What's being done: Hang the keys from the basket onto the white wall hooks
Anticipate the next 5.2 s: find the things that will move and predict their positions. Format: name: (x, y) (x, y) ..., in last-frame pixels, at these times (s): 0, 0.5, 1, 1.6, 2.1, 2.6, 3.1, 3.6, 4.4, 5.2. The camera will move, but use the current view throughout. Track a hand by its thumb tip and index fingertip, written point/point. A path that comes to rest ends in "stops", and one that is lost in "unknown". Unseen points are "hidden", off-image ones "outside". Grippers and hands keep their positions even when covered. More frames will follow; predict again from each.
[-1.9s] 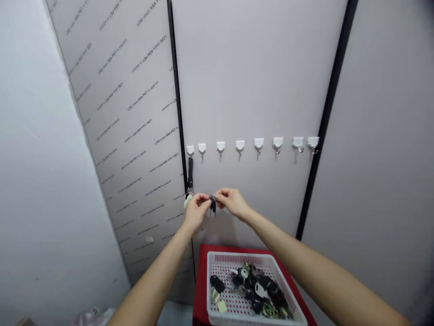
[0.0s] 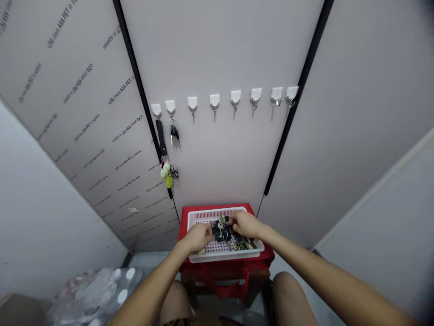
car key fob with leather strap: hidden hidden (216, 230) (214, 217) (201, 165) (204, 147) (196, 143) stops
key ring with brass-colored charms: hidden hidden hidden hidden (214, 226) (214, 226) (214, 226) (213, 228) (211, 230) (219, 203)
bunch of long black-headed keys: hidden hidden hidden hidden hidden hidden hidden hidden (204, 211) (202, 232)
left hand: (209, 238)/(211, 240) (212, 222)/(214, 223) (204, 232)/(208, 229) (213, 222)/(220, 225) (203, 175)/(205, 171) (203, 155)/(206, 153) (198, 183)/(199, 176) (219, 234)/(224, 229) (199, 209)/(202, 208) (221, 211)/(222, 207)
right hand: (235, 227)/(230, 226) (222, 220)/(224, 227) (222, 235)/(218, 228) (210, 202)/(211, 200) (196, 153)/(197, 149) (196, 126)/(199, 128) (210, 180)/(208, 178) (236, 232)/(227, 226) (216, 233)/(216, 231) (218, 187)/(221, 187)

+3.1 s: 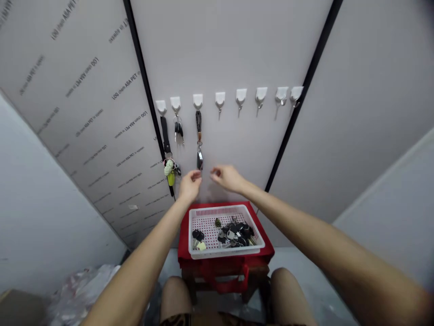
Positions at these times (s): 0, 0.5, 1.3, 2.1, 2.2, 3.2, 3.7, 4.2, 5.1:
key ring with brass-colored charms: (218, 223) (216, 224) (213, 226) (223, 200) (223, 201) (218, 182) (221, 126) (219, 135) (219, 135)
black keys with metal clip: hidden hidden hidden hidden hidden (235, 231) (235, 231) (235, 231) (238, 220)
bunch of long black-headed keys: hidden hidden (207, 207) (206, 229) stops
left hand: (201, 180)/(202, 173) (221, 231)/(226, 226) (202, 206)/(204, 205) (225, 208)/(225, 204) (224, 206)/(224, 207) (215, 159)/(217, 161) (219, 132)/(221, 121) (220, 210)/(222, 200) (212, 200)/(210, 201)
right hand: (213, 177)/(211, 175) (238, 228)/(229, 223) (218, 230)/(218, 227) (222, 184)/(225, 184) (224, 180)/(227, 180) (219, 163)/(219, 168) (224, 106)/(224, 110) (233, 204)/(228, 202) (236, 215)/(239, 216)

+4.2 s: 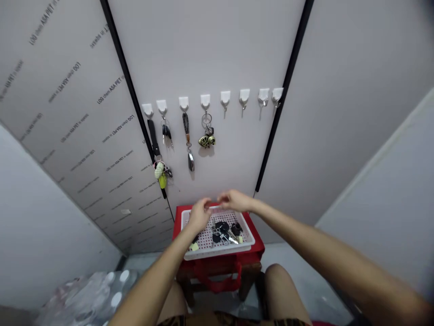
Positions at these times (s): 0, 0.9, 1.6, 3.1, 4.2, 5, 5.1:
black-headed key on ring: hidden (203, 210) (218, 189) (225, 129) stops
black keys with metal clip: (223, 229) (226, 219) (220, 221) (218, 222) (234, 160) (242, 132) (244, 131)
left hand: (210, 209)/(212, 199) (202, 200)/(200, 202) (218, 175)/(216, 172) (215, 228)/(215, 220) (233, 171)/(233, 165) (233, 162)/(236, 151) (230, 173)/(232, 163)
right hand: (222, 203)/(218, 202) (226, 213)/(228, 214) (219, 172)/(221, 176) (221, 226)/(214, 219) (235, 148)/(231, 154) (247, 108)/(243, 114) (249, 116)/(246, 118)

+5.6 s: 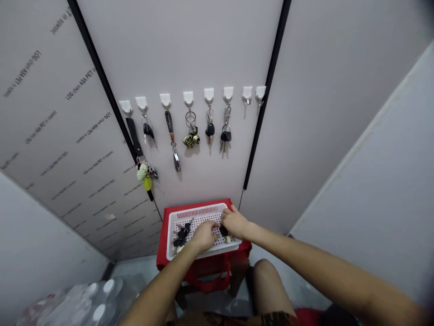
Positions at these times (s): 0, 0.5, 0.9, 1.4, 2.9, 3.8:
bunch of round black-headed keys: (224, 231) (216, 217) (226, 172) (247, 108) (242, 121) (242, 121)
bunch of long black-headed keys: (183, 231) (183, 231) (183, 231) (183, 231) (192, 206) (236, 159)
left hand: (216, 235)/(219, 227) (219, 221)/(221, 220) (225, 181)/(224, 173) (235, 152)/(234, 140) (192, 206)/(193, 202) (226, 180)/(229, 162)
right hand: (225, 226)/(225, 227) (219, 211)/(220, 213) (231, 160)/(233, 162) (253, 94)/(255, 97) (195, 207)/(195, 205) (236, 150)/(236, 153)

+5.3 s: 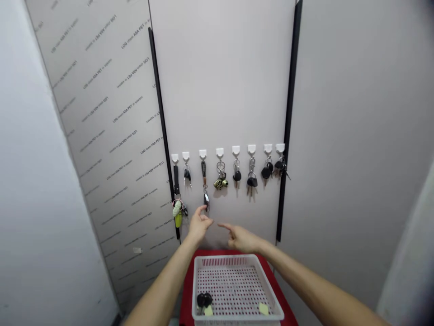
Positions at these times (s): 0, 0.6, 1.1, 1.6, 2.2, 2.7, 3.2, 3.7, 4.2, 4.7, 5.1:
strap keychain with green charms and yellow tag: (178, 207) (178, 207) (180, 210) (183, 209) (167, 200) (169, 192) (235, 289) (245, 293) stops
small bunch of black keys: (187, 176) (187, 176) (187, 176) (185, 165) (179, 164) (177, 143) (229, 257) (220, 276) (220, 276) (220, 276) hidden
car key fob with leather strap: (205, 186) (205, 186) (204, 186) (207, 173) (193, 174) (200, 189) (244, 272) (256, 284) stops
key ring with brass-colored charms: (221, 180) (221, 180) (221, 180) (221, 180) (221, 180) (221, 180) (221, 180) (223, 173) (221, 153) (218, 202) hidden
black-headed key on ring: (237, 176) (237, 176) (237, 176) (237, 176) (237, 176) (237, 176) (237, 176) (238, 173) (230, 153) (226, 234) hidden
left hand: (212, 218)/(206, 205) (204, 194)/(183, 170) (181, 182)/(167, 177) (182, 168)/(179, 174) (177, 162)/(174, 168) (176, 145)/(178, 152) (224, 259)/(224, 266) (229, 180)/(221, 176) (220, 149)/(219, 151) (220, 201)/(219, 198) (233, 238)/(235, 238)
right hand: (231, 238)/(218, 222) (207, 196)/(219, 166) (201, 182)/(205, 172) (201, 159)/(202, 166) (187, 165)/(183, 166) (195, 179)/(190, 177) (235, 259)/(231, 264) (236, 173)/(238, 170) (232, 146)/(231, 151) (228, 230)/(224, 236) (253, 186)/(250, 182)

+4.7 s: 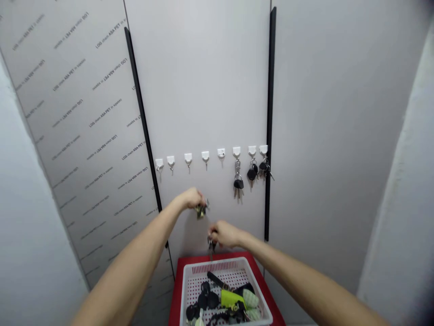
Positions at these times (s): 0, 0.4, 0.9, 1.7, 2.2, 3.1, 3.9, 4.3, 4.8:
black keys with metal clip: (238, 182) (239, 181) (241, 160) hidden hidden hidden hidden hidden hidden
bunch of round black-headed keys: (252, 172) (252, 172) (252, 172) (252, 172) (255, 149) (254, 163) hidden hidden hidden
bunch of long black-headed keys: (264, 168) (264, 168) (264, 168) (265, 167) (266, 151) (261, 169) hidden hidden hidden
left hand: (205, 207)/(204, 204) (219, 244)/(222, 244) (227, 163)/(229, 150) (242, 192)/(239, 183) (260, 150)/(262, 153) (257, 163)/(259, 165) (224, 268)/(228, 259) (194, 197)/(202, 218) (188, 202)/(195, 227)
right hand: (214, 237)/(210, 243) (238, 190)/(235, 185) (243, 155)/(242, 163) (264, 172)/(268, 168) (277, 152)/(271, 153) (269, 162)/(268, 166) (241, 259)/(242, 266) (220, 195)/(220, 218) (214, 201)/(213, 225)

